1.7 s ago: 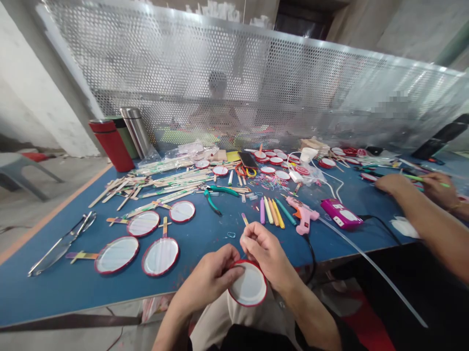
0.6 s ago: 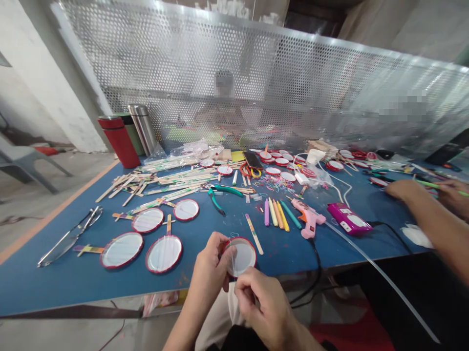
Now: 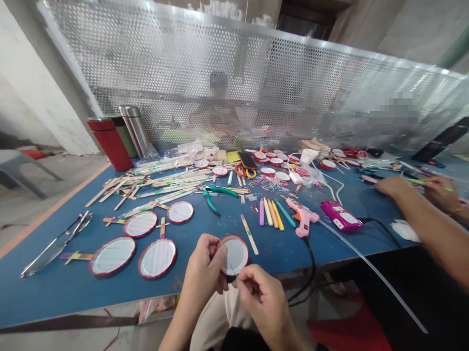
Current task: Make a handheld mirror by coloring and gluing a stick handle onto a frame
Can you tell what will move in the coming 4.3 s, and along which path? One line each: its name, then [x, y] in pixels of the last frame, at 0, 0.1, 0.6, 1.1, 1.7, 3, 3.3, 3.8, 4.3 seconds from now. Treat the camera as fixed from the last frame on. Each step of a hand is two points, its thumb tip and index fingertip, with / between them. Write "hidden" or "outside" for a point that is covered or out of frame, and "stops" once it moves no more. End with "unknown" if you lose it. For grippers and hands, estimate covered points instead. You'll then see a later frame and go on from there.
round red-rimmed mirror frame: [232, 256] [230, 253] [231, 251] [238, 263] [231, 268] [237, 264] [240, 269] [236, 263] [234, 258]
left hand: [227, 245]/[220, 247] [226, 243]/[219, 245] [226, 243]/[221, 241] [232, 248]/[230, 253] [224, 249]/[225, 242] [227, 250]/[230, 251] [229, 255]/[233, 256] [227, 251]/[230, 249] [223, 246]/[224, 244]
right hand: [240, 282]/[237, 289] [237, 279]/[236, 286] [282, 209]/[278, 216] [255, 184]/[256, 189] [232, 242]/[229, 248] [257, 286]/[250, 297] [247, 285]/[241, 295] [246, 275]/[243, 281] [258, 275]/[259, 288]

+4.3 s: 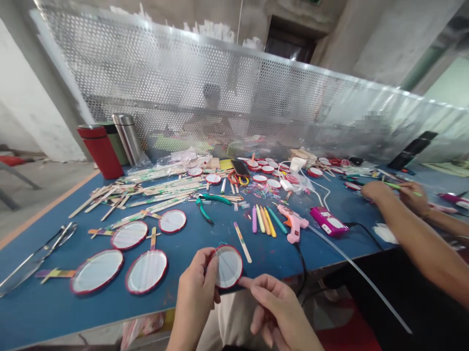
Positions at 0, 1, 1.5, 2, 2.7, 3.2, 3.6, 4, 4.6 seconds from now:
round red-rimmed mirror frame: [226, 267] [227, 272] [228, 272] [229, 272] [229, 288] [226, 288] [228, 286] [227, 277] [224, 270]
pink rubber band: hidden hidden hidden hidden [233, 257] [225, 258] [230, 253] [231, 262] [226, 271]
left hand: [216, 255]/[217, 254] [222, 258]/[224, 253] [221, 259]/[223, 252] [221, 259]/[221, 260] [220, 267]/[224, 257] [219, 267]/[222, 266] [221, 267]/[225, 266] [219, 260]/[221, 257] [215, 257]/[215, 256]
right hand: [250, 283]/[251, 297] [262, 197]/[263, 191] [251, 187]/[252, 181] [265, 184]/[266, 179] [233, 246]/[233, 254] [230, 244]/[229, 251] [242, 240]/[240, 248] [247, 266]/[242, 272] [240, 277]/[239, 287]

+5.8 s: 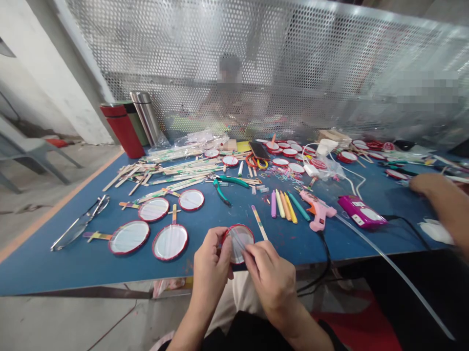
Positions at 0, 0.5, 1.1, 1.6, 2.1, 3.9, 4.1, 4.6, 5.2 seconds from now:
round red-rimmed mirror frame: [239, 244] [239, 244] [240, 244] [240, 245] [240, 245] [246, 253] [245, 255] [247, 269] [244, 271]
yellow rubber band: hidden hidden hidden hidden hidden hidden hidden [241, 239] [253, 227]
left hand: [231, 235]/[231, 236] [229, 233]/[228, 235] [229, 234]/[228, 234] [231, 235]/[231, 235] [229, 234]/[229, 234] [241, 241]/[242, 237] [239, 240]/[241, 237] [239, 251]/[242, 237] [239, 253]/[242, 250]
right hand: [247, 252]/[243, 253] [253, 271]/[250, 281] [247, 265]/[248, 277] [253, 253]/[249, 257] [248, 263]/[249, 276] [260, 176]/[262, 169] [262, 175]/[263, 176] [243, 242]/[245, 246] [251, 230]/[250, 237]

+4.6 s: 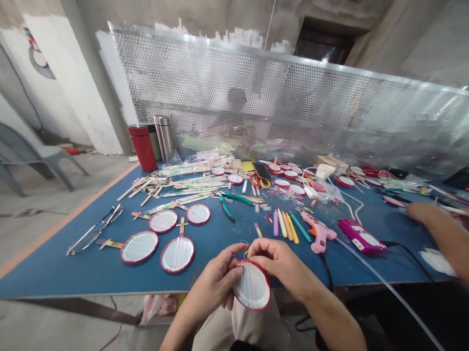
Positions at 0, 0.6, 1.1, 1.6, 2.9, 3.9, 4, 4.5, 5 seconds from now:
round red-rimmed mirror frame: [251, 285] [248, 288] [246, 280] [250, 298] [249, 276] [246, 267] [245, 267] [248, 271] [251, 276]
yellow rubber band: [246, 254] [257, 244] [252, 252] [247, 262] [250, 270] [248, 270] [248, 270] hidden hidden
left hand: [244, 266]/[247, 253] [244, 268]/[246, 267] [242, 262]/[241, 266] [246, 275]/[244, 273] [241, 261]/[243, 260] [238, 253]/[235, 252] [237, 252]/[234, 252] [240, 257]/[238, 253] [242, 260]/[244, 257]
right hand: [249, 257]/[251, 262] [256, 246]/[255, 254] [245, 260]/[251, 269] [248, 247]/[253, 258] [260, 275]/[256, 284] [258, 282]/[256, 292] [259, 281]/[256, 291] [265, 269]/[263, 260] [258, 266]/[253, 256]

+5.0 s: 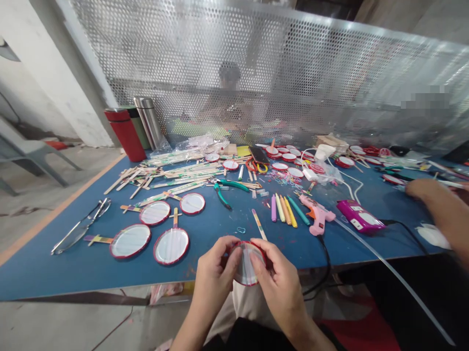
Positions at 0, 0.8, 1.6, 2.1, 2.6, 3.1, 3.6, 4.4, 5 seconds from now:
round red-rimmed mirror frame: [248, 263] [249, 268] [247, 268] [246, 270] [245, 268] [251, 253] [251, 247] [268, 253] [280, 238]
left hand: [238, 249]/[240, 245] [233, 251]/[242, 247] [233, 249]/[239, 249] [235, 250]/[236, 253] [234, 248]/[235, 251] [246, 266]/[238, 242] [241, 261]/[240, 236] [237, 254]/[242, 246] [261, 288]/[265, 255]
right hand: [254, 254]/[249, 243] [258, 261]/[253, 250] [256, 257]/[251, 247] [255, 258]/[250, 249] [254, 258]/[249, 246] [264, 245]/[260, 236] [263, 240]/[260, 233] [277, 237]/[273, 239] [285, 223]/[281, 228]

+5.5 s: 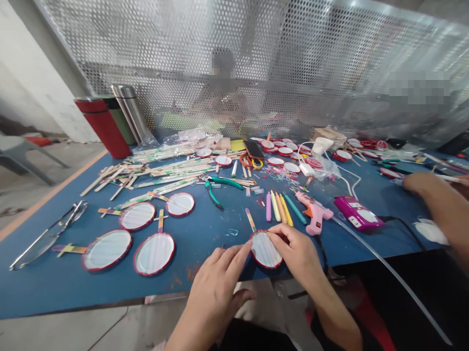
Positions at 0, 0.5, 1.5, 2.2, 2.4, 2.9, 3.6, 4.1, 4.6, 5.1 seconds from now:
left hand: [246, 290]/[253, 243] [244, 289]/[252, 245] [243, 287]/[250, 248] [235, 292]/[251, 246] [235, 287]/[249, 246] [232, 266]/[244, 242] [210, 243]/[204, 215] [203, 238]/[197, 216] [208, 244]/[207, 237] [211, 247]/[211, 239]
right hand: [271, 232]/[268, 238] [269, 231]/[267, 237] [268, 230]/[266, 237] [268, 232]/[267, 240] [269, 232]/[266, 238] [272, 229]/[268, 225] [252, 251]/[256, 227] [251, 250]/[255, 226] [237, 250]/[242, 238] [233, 236]/[234, 241]

